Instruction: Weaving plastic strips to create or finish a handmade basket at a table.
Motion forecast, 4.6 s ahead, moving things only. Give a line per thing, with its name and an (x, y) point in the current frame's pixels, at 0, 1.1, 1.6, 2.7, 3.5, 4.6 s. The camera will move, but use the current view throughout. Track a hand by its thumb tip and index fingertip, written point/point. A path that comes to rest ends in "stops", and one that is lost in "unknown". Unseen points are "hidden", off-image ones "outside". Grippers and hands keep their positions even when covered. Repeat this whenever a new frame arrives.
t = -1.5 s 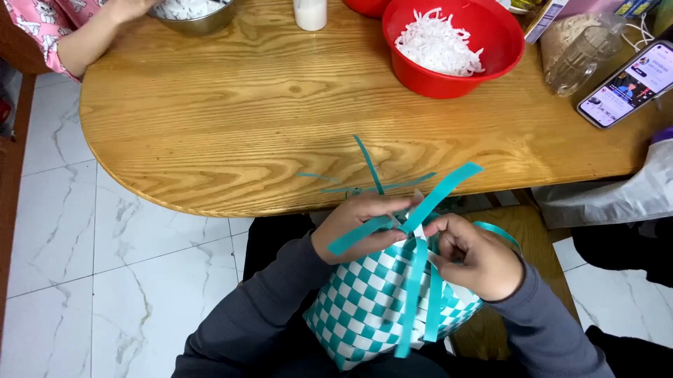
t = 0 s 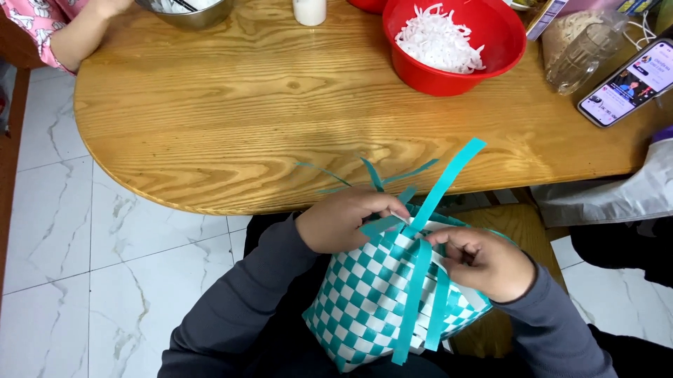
teal and white woven basket: (387, 289) (382, 284) (392, 285) (285, 251) stops
left hand: (388, 224)/(410, 214) (391, 209)/(383, 218) (386, 225)/(392, 197) (313, 311)/(292, 291) (336, 353)/(346, 332) (349, 297)/(336, 312)
right hand: (448, 263)/(428, 247) (422, 254)/(423, 251) (432, 254)/(436, 255) (353, 261)/(358, 268) (368, 262)/(369, 270) (352, 279)/(348, 282)

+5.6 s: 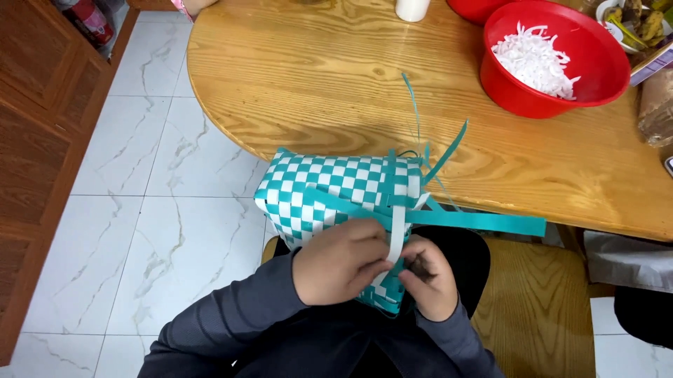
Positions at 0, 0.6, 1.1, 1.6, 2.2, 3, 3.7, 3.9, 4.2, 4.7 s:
left hand: (391, 263)/(381, 265) (401, 270)/(394, 267) (380, 262)/(357, 275) (389, 267)/(371, 277) (371, 269)/(362, 275) (377, 247)/(381, 248) (380, 256)/(388, 248) (385, 252)/(389, 258) (386, 253)/(385, 247) (381, 257)/(392, 249)
right hand: (401, 269)/(398, 258) (405, 259)/(400, 234) (395, 243)/(409, 200) (398, 226)/(390, 218) (390, 249)/(383, 231) (390, 259)/(386, 240) (391, 264)/(386, 238) (392, 262)/(387, 239) stops

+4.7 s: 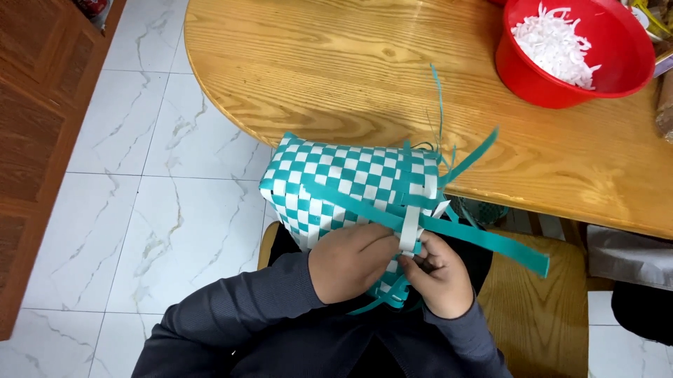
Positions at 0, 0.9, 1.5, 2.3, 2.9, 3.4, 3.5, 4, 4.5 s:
left hand: (387, 252)/(400, 244) (392, 245)/(399, 246) (391, 245)/(397, 250) (400, 234)/(387, 246) (399, 237)/(385, 247) (393, 238)/(377, 249) (389, 243)/(381, 255) (397, 248)/(377, 259) (361, 214)/(374, 213)
right hand: (401, 257)/(398, 230) (400, 258)/(396, 232) (403, 256)/(398, 227) (404, 255)/(403, 227) (398, 256)/(399, 224) (386, 263)/(396, 226) (384, 267)/(393, 228) (387, 271)/(396, 228) (394, 256)/(398, 235)

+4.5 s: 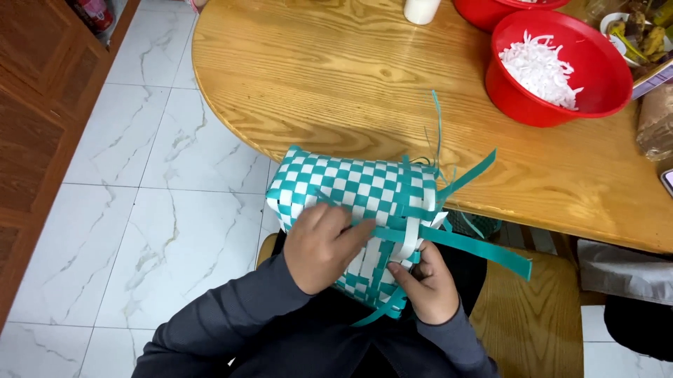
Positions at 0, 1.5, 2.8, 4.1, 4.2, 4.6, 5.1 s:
teal and white woven basket: (355, 218) (361, 214) (351, 224) (361, 218) (362, 218) (359, 222) (362, 232)
left hand: (360, 222)/(372, 221) (394, 270)/(401, 262) (358, 258)/(356, 234) (407, 275)/(402, 281) (406, 275)/(400, 283) (407, 291)/(394, 302) (391, 234)/(406, 204)
right hand: (391, 264)/(394, 244) (405, 252)/(401, 231) (399, 256)/(395, 255) (398, 261)/(390, 241) (400, 260)/(389, 246) (398, 262)/(387, 254) (402, 268)/(396, 244)

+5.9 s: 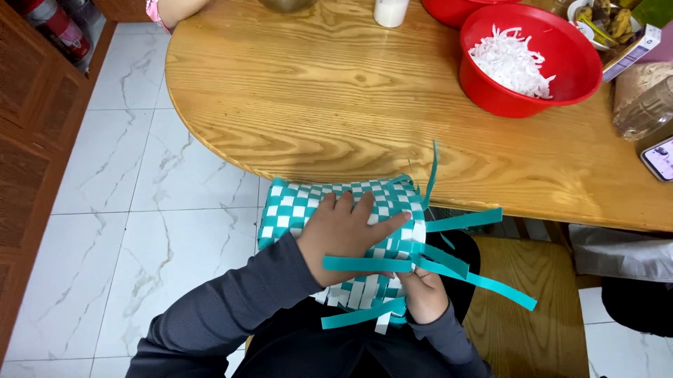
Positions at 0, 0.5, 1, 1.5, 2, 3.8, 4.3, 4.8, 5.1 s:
teal and white woven basket: (345, 244) (342, 238) (345, 236) (346, 233) (344, 228) (374, 275) (347, 273) (397, 257) (371, 261)
left hand: (393, 277)/(408, 210) (378, 272)/(396, 218) (383, 301)/(384, 280) (381, 313)/(386, 307) (378, 302)/(383, 300) (308, 206)/(308, 212) (328, 189)/(322, 196) (345, 158)/(328, 166) (332, 152)/(331, 149)
right hand: (397, 264)/(384, 261) (392, 276)/(380, 263) (403, 283)/(392, 238) (387, 285)/(385, 248) (384, 266)/(412, 265) (363, 285)/(363, 236) (473, 376)/(481, 332) (478, 179)/(473, 152) (432, 178)/(416, 154)

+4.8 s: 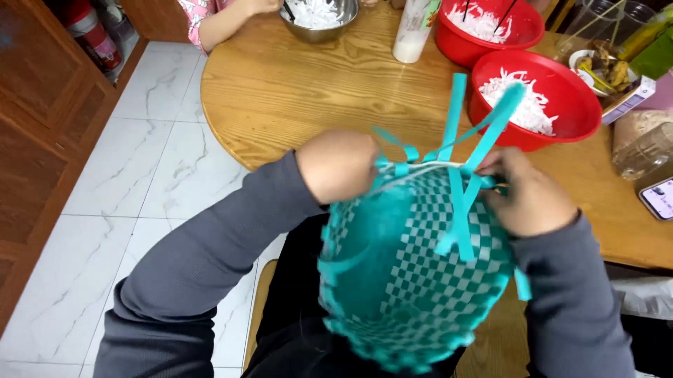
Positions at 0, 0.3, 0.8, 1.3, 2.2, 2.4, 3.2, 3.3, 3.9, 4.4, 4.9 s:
teal and white woven basket: (410, 262) (387, 264) (404, 261) (397, 263) (375, 262) (375, 259) (378, 258) (379, 258) (384, 261) (386, 267) (374, 257)
left hand: (368, 168)/(352, 175) (359, 161)/(358, 159) (371, 157)/(389, 141) (378, 164)/(400, 151) (359, 208)/(358, 210) (350, 189)/(347, 194) (369, 176)/(365, 179) (369, 174)/(364, 177) (371, 177)/(365, 189) (360, 194)/(364, 195) (360, 195)/(357, 197)
right hand: (487, 196)/(483, 171) (447, 191)/(433, 169) (445, 176)/(429, 175) (419, 185)/(417, 183) (390, 194)/(401, 186) (391, 190)/(402, 186) (389, 196)/(382, 191) (390, 194)/(381, 189) (395, 174)/(403, 189) (398, 202)/(387, 200) (384, 194)/(387, 200)

